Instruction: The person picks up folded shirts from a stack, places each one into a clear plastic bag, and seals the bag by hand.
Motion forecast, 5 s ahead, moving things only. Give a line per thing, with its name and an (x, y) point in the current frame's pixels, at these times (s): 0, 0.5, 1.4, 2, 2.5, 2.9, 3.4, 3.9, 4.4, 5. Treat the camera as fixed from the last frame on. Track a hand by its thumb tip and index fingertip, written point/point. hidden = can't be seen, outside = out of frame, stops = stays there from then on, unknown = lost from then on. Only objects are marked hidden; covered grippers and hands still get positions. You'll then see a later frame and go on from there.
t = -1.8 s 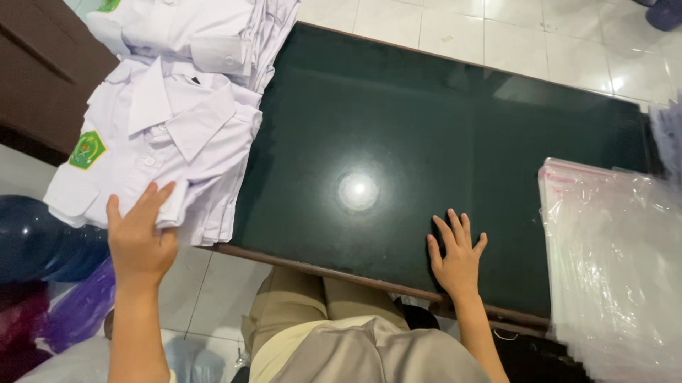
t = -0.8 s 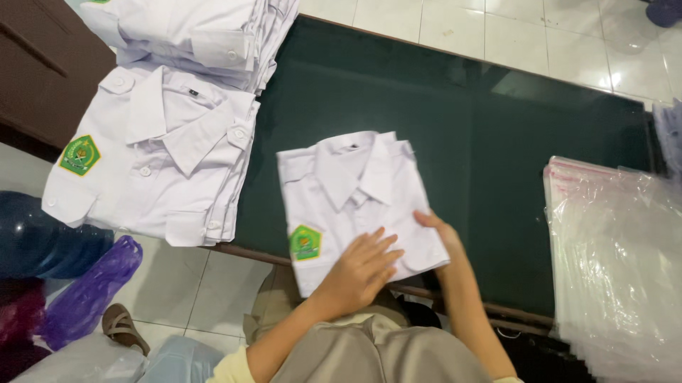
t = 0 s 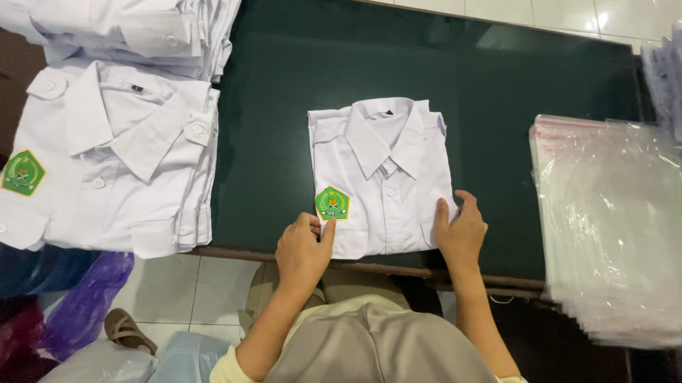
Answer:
folded white shirt with green badge: (382, 179) (378, 190) (383, 189) (382, 188) (377, 187) (378, 189) (378, 189) (381, 189) (402, 161) (400, 159)
clear plastic bag: (613, 223) (613, 223) (613, 223) (613, 223) (613, 223) (613, 223) (613, 223) (613, 223) (613, 223) (627, 228)
left hand: (336, 228)/(320, 236) (326, 243)/(316, 254) (334, 155)/(313, 165) (316, 154)/(315, 164) (309, 163)/(302, 175) (358, 188)/(330, 154) (350, 184)/(331, 153) (348, 193)/(334, 160) (398, 199)/(382, 159) (302, 204)/(310, 195)
right hand: (444, 208)/(459, 201) (441, 210)/(444, 202) (422, 131)/(436, 125) (418, 123)/(428, 121) (419, 120)/(428, 114) (422, 124)/(424, 109) (337, 249)/(340, 211) (393, 269)/(389, 242) (415, 229)/(418, 193) (619, 255)/(624, 260)

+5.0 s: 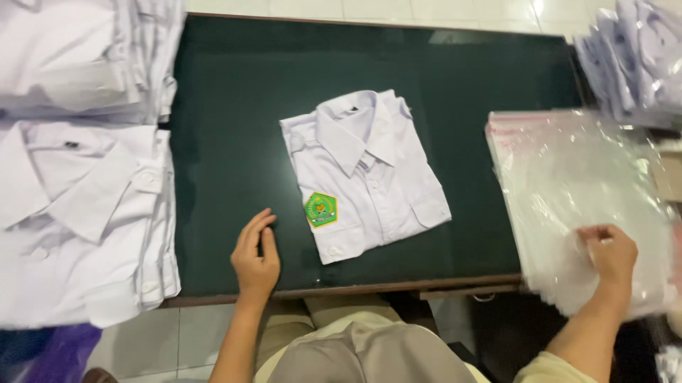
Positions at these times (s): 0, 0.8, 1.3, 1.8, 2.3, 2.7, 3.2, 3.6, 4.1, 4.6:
folded white shirt with green badge: (365, 176) (365, 176) (365, 176) (365, 176) (365, 176) (365, 176) (388, 191) (422, 216) (424, 222) (433, 224)
clear plastic bag: (584, 207) (427, 173) (325, 201) (297, 194) (283, 194) (256, 202) (235, 198) (249, 198) (273, 186) (273, 186)
left hand: (267, 235)/(274, 225) (367, 305)/(313, 221) (278, 255)/(281, 239) (346, 290)/(312, 243) (323, 273)/(331, 249) (318, 261)/(325, 233) (307, 240)/(302, 217) (339, 238)/(298, 206) (378, 228)/(356, 214) (395, 205)/(363, 203)
right hand: (582, 233)/(587, 237) (399, 207)/(396, 210) (307, 275)/(304, 238) (357, 262)/(354, 257) (377, 245)/(368, 242) (408, 194)/(428, 168) (441, 217)/(458, 207) (468, 184)/(489, 172) (444, 181)/(466, 185) (452, 196)/(478, 196)

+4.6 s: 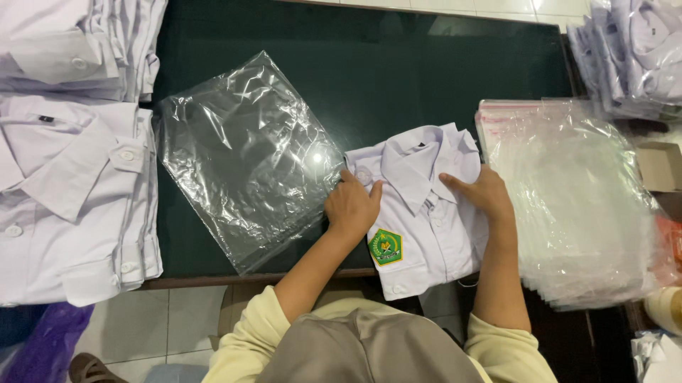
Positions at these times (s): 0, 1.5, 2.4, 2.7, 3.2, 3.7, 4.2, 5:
folded white shirt with green badge: (420, 210) (426, 216) (419, 216) (433, 213) (456, 224) (449, 224) (386, 259) (381, 237)
clear plastic bag: (250, 162) (250, 162) (250, 162) (267, 142) (276, 159) (270, 149) (294, 155) (302, 172)
left hand: (382, 190)/(350, 188) (413, 205)/(371, 188) (412, 224)/(396, 194) (334, 246)/(326, 209) (317, 234)/(315, 232) (320, 227)/(324, 214) (327, 213)/(333, 192) (383, 242)/(395, 217)
right hand: (439, 182)/(466, 183) (437, 199)/(471, 183) (404, 227)/(432, 182) (429, 209)/(441, 184) (462, 211)/(454, 203) (461, 208)/(448, 198) (394, 264)/(386, 245) (380, 249)/(378, 241)

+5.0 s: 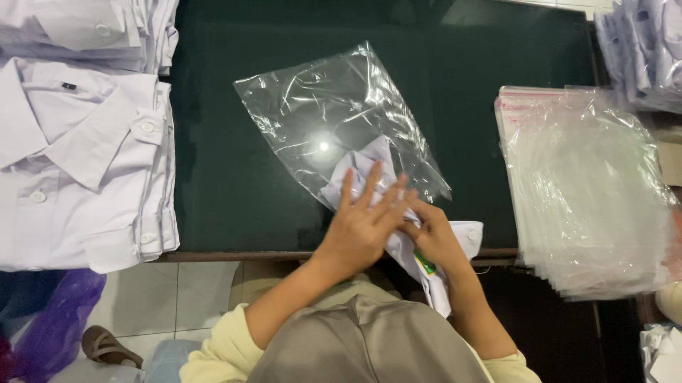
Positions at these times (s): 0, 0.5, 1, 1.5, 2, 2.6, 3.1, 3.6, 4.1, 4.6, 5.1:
folded white shirt with green badge: (400, 218) (420, 202) (435, 197) (443, 184) (466, 183) (448, 175) (393, 171) (388, 172) (391, 180) (387, 180) (381, 181)
clear plastic bag: (341, 138) (397, 138) (432, 182) (444, 169) (475, 180) (463, 169) (404, 176) (397, 176) (389, 183) (386, 180) (380, 181)
left hand: (404, 222)/(418, 197) (457, 286)/(458, 244) (459, 326)/(486, 291) (470, 301)/(465, 217) (435, 276)/(400, 198) (383, 219)/(397, 202) (371, 243)/(391, 272) (392, 231)/(397, 241) (374, 250)/(380, 265) (364, 258)/(370, 273) (376, 265)/(370, 267)
right hand: (396, 231)/(395, 224) (410, 204)/(412, 187) (438, 201)/(453, 183) (438, 193)/(443, 171) (444, 174)/(445, 153) (452, 170)/(446, 147) (379, 170)/(396, 142) (374, 151)/(382, 147) (409, 157)/(431, 127) (386, 176)/(395, 138) (342, 225)/(322, 206)

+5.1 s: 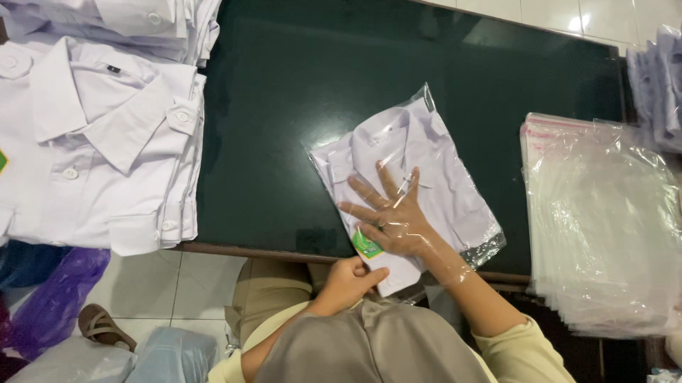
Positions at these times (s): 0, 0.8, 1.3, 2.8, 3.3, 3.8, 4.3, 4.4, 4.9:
folded white shirt with green badge: (405, 194) (391, 188) (386, 179) (434, 128) (401, 152) (400, 147) (403, 132) stops
clear plastic bag: (405, 194) (391, 188) (385, 181) (434, 130) (399, 158) (399, 154) (404, 138) stops
left hand: (390, 278)/(383, 278) (373, 257)/(365, 254) (358, 260)/(333, 234) (437, 271)/(444, 230) (364, 237)/(337, 198) (399, 239)/(430, 208) (404, 201)/(435, 191) (405, 202)/(435, 192) (396, 219)/(421, 211)
right hand: (362, 234)/(343, 213) (354, 222)/(344, 187) (367, 253)/(360, 218) (474, 204)/(457, 193) (411, 217)/(392, 247) (387, 263)/(397, 243) (388, 256)/(397, 224) (390, 255)/(398, 223) (466, 241)/(444, 231)

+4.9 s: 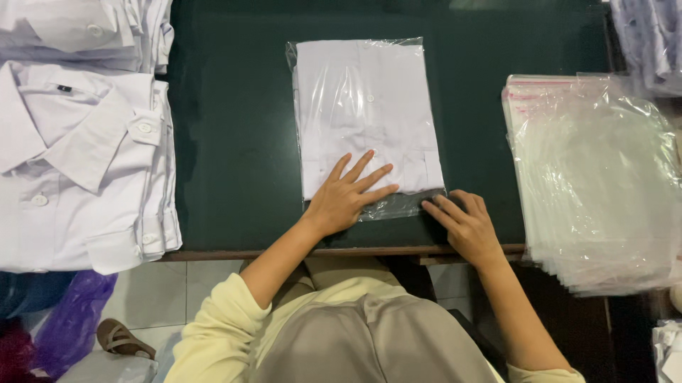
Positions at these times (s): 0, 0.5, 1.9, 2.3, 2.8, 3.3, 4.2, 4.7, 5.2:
folded white shirt with green badge: (368, 117) (368, 117) (374, 150) stops
clear plastic bag: (368, 127) (366, 128) (374, 148) stops
left hand: (374, 204)/(398, 193) (371, 201)/(391, 199) (399, 235)/(398, 229) (401, 229)/(400, 225) (344, 252)/(352, 238) (334, 243)/(327, 246) (320, 228)/(311, 242) (319, 220)/(330, 201) (389, 224)/(396, 194)
right hand: (448, 218)/(426, 210) (447, 207)/(436, 210) (393, 256)/(395, 223) (406, 228)/(405, 194) (425, 212)/(424, 184) stops

